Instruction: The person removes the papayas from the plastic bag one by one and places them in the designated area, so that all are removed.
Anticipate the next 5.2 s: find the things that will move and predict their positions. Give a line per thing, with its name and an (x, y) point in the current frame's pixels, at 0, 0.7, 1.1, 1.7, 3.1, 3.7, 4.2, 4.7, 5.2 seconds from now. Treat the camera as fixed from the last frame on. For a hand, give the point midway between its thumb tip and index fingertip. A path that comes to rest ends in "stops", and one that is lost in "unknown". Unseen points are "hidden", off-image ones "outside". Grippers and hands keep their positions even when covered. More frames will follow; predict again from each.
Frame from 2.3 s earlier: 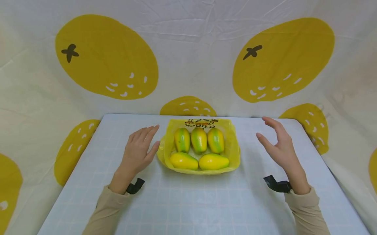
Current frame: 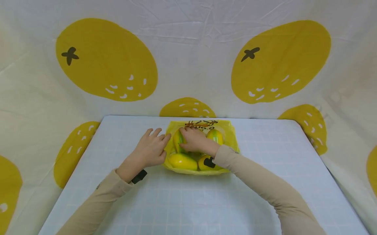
yellow-green papaya: (180, 142) (181, 142) (181, 142) (180, 141) (194, 132) (215, 126) (240, 126) (260, 121) (266, 120)
right hand: (178, 137) (177, 140) (178, 140) (179, 139) (193, 133) (219, 128) (245, 129) (264, 124) (270, 123)

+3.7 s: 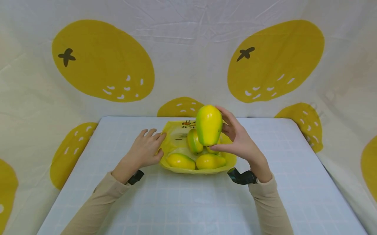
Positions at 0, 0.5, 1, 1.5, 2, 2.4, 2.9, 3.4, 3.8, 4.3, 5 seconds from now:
yellow-green papaya: (209, 125) (234, 125) (254, 120) (260, 119) (256, 125) (251, 133) (249, 136) stops
right hand: (214, 127) (240, 128) (259, 123) (265, 121) (260, 125) (255, 133) (253, 136) (251, 135) stops

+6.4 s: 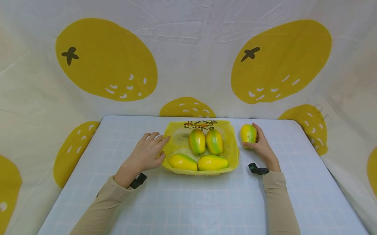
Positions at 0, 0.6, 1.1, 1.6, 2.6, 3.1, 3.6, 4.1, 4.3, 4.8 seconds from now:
right hand: (250, 133) (251, 133) (254, 130) (257, 126) (249, 118) (232, 120) (208, 125) (193, 133) (190, 136) (192, 140)

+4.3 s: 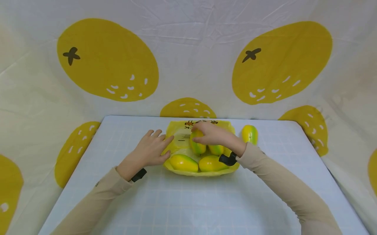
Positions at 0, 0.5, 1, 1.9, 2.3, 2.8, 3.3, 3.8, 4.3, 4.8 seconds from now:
yellow-green papaya: (198, 142) (198, 142) (197, 143) (197, 143) (196, 139) (198, 136) (200, 139) (206, 139) (215, 136) (230, 133)
right hand: (191, 136) (193, 141) (194, 142) (194, 142) (194, 139) (196, 137) (198, 140) (204, 141) (217, 138) (236, 136)

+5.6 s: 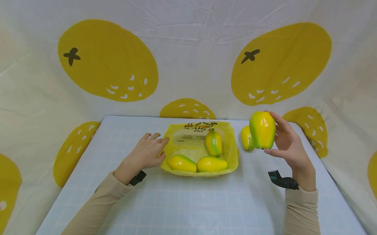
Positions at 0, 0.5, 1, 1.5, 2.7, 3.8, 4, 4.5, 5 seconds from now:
yellow-green papaya: (262, 130) (271, 129) (271, 131) (268, 137) (266, 140) (265, 140) stops
right hand: (269, 133) (278, 132) (277, 133) (274, 137) (271, 140) (270, 141) (271, 141) (273, 139) (274, 137)

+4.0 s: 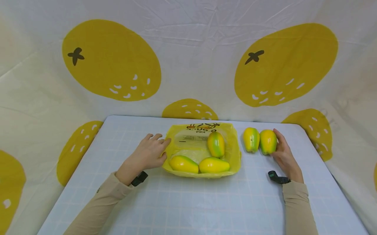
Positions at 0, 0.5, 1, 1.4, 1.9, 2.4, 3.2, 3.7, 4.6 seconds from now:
right hand: (274, 143) (276, 141) (277, 139) (277, 136) (277, 129) (271, 127) (249, 122) (233, 123) (208, 134)

